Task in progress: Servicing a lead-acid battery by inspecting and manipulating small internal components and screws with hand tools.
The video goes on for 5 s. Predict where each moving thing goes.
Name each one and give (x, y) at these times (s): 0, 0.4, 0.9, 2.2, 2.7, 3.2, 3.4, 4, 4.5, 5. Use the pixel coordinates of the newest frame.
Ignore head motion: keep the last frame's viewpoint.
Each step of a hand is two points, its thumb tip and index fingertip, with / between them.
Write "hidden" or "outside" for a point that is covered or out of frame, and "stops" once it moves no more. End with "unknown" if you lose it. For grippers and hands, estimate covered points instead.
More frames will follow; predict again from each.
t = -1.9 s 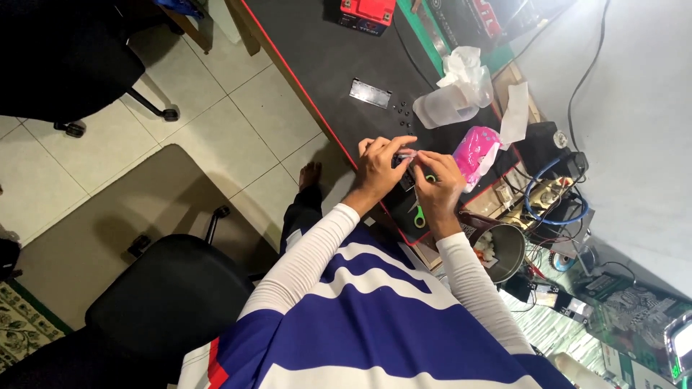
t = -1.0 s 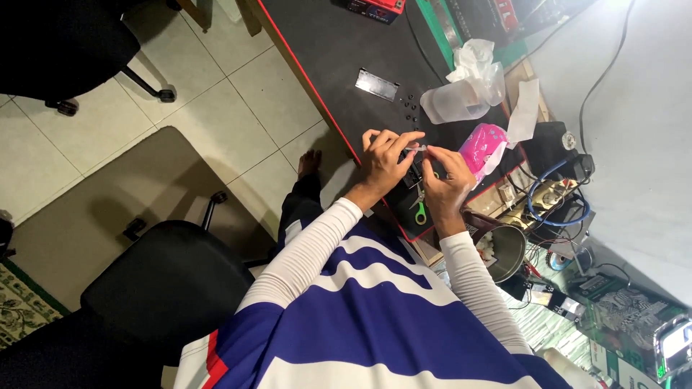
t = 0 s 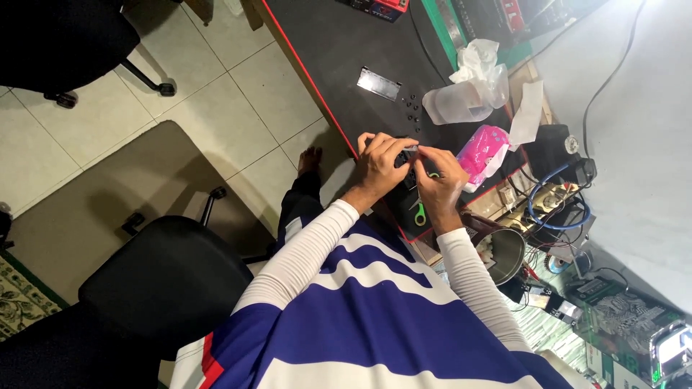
right hand: (417, 155)/(417, 151) (414, 152)/(413, 151) (414, 152)/(418, 150) (417, 155)/(422, 152) (430, 150)/(432, 149) (432, 151)/(432, 152) (432, 151)/(431, 151) (431, 148)/(431, 151) (430, 151)/(428, 155) (428, 153)/(428, 154)

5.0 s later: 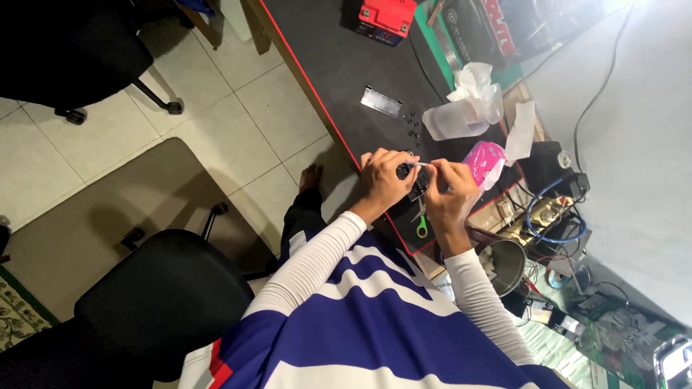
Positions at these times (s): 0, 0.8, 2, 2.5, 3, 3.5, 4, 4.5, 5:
left hand: (416, 169)/(413, 164) (413, 171)/(411, 166) (414, 171)/(414, 165) (412, 170)/(413, 166) (413, 171)/(413, 165) (413, 172)/(415, 165) (413, 171)/(415, 164) (412, 174)/(418, 160) (369, 187)/(369, 168)
right hand: (429, 164)/(430, 165) (432, 163)/(434, 168) (434, 165)/(436, 169) (437, 163)/(438, 166) (446, 155)/(433, 160) (452, 162)/(437, 158) (454, 161)/(440, 160) (430, 158)/(413, 157) (440, 150)/(414, 154)

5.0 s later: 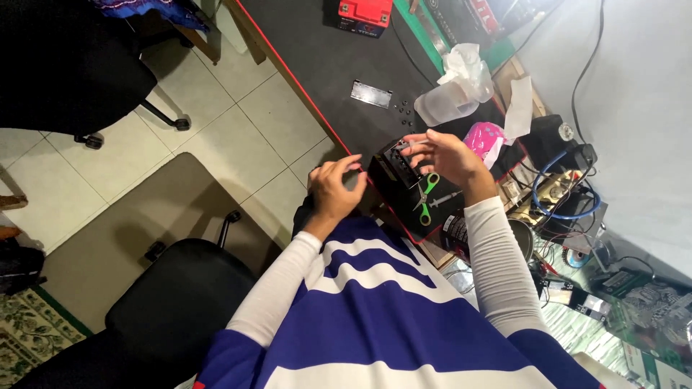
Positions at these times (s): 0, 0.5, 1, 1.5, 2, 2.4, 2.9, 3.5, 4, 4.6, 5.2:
thin clear syringe: (415, 144) (511, 228) (532, 284) (512, 276) (506, 273) (504, 271) (515, 269) (506, 267) (501, 273) hidden hidden
left hand: (363, 176)/(360, 157) (425, 214)/(425, 197) (548, 316)/(552, 286) (514, 299)/(520, 264) (513, 295)/(513, 261) (510, 293)/(513, 264) (521, 274)/(526, 268) (496, 275)/(502, 275) (505, 300)/(502, 302) (495, 286)/(503, 289) (500, 282)/(509, 284)
right hand: (429, 131)/(405, 139) (541, 251)/(502, 214) (533, 282)/(517, 264) (515, 267)/(507, 257) (505, 263)/(501, 258) (505, 261)/(499, 257) (523, 263)/(508, 263) (515, 257)/(502, 266) (504, 247)/(495, 259) (493, 248)/(490, 256) (480, 257)/(481, 266)

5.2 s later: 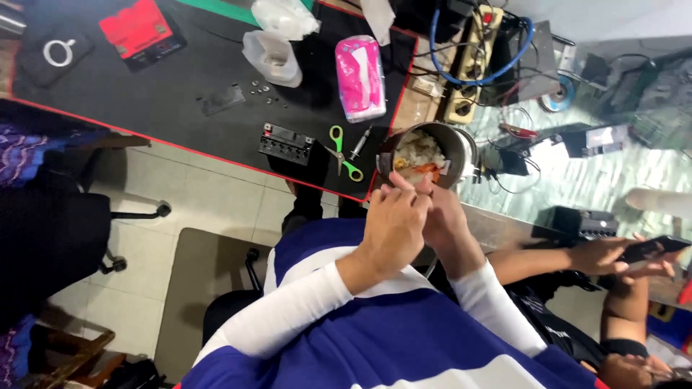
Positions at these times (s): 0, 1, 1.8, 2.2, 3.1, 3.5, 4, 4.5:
thin clear syringe: hidden hidden hidden hidden hidden (335, 184) (282, 133) (294, 112)
left hand: (414, 214)/(421, 211) (438, 206)/(445, 204) (436, 207)/(446, 180) (455, 202)/(459, 203) (444, 205)/(453, 192) (350, 212)/(348, 213) (308, 198)/(290, 179) (412, 174)/(405, 166)
right hand: (426, 179)/(427, 190) (418, 189)/(432, 191) (428, 180)/(399, 177) (439, 161)/(439, 175) (436, 183)/(435, 191) (343, 202)/(336, 175) (280, 135)/(275, 133) (290, 112)/(284, 110)

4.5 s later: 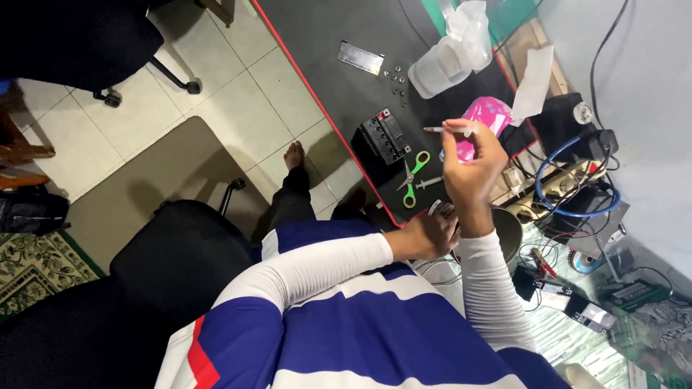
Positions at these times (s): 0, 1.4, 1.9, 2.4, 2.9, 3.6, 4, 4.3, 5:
thin clear syringe: (450, 130) (560, 153) (342, 48) hidden hidden outside (416, 129) (404, 137) (402, 131)
metal can of used tissues: (492, 232) (325, 164) (262, 35) (286, 21) (296, 14) (334, 22) stops
left hand: (457, 237)/(453, 225) (273, 184)/(271, 204) (229, 75)/(242, 85) (257, 57)/(266, 72) (267, 47)/(273, 60) (301, 47)/(305, 55) (342, 119)/(343, 108) (395, 197)/(393, 186) (397, 182)/(398, 174)
right hand: (445, 126)/(445, 122) (555, 148)/(569, 144) (356, 59)/(351, 47) (374, 66)/(357, 35) (375, 63)/(364, 34) outside/(409, 5) (412, 125)/(417, 127) (401, 133)/(405, 132) (395, 128)/(396, 128)

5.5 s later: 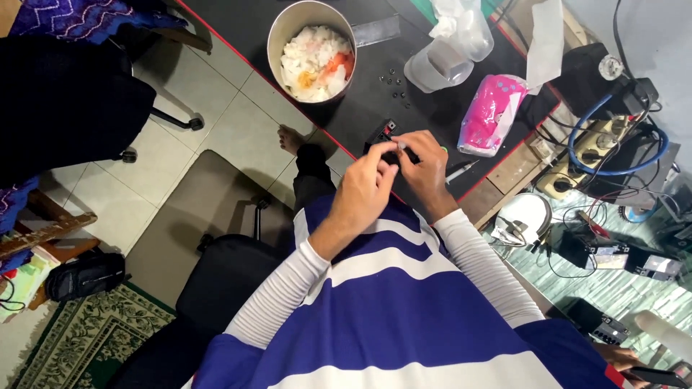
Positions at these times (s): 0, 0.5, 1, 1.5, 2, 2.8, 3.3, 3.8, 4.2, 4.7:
left hand: (393, 167)/(395, 147) (378, 159)/(374, 139) (390, 148)/(390, 142) (392, 143)/(391, 144) (392, 144)/(390, 144) (383, 148)/(394, 142) (395, 147)/(392, 145) (395, 148)/(391, 145) (394, 154)/(393, 143) (400, 147)/(396, 128)
right hand: (394, 142)/(393, 141) (390, 142)/(391, 141) (382, 153)/(392, 136) (395, 143)/(393, 146) (394, 144)/(396, 149) (391, 146)/(394, 147) (401, 149)/(394, 150) (407, 150)/(400, 157) (403, 152)/(397, 155) (407, 158)/(401, 169)

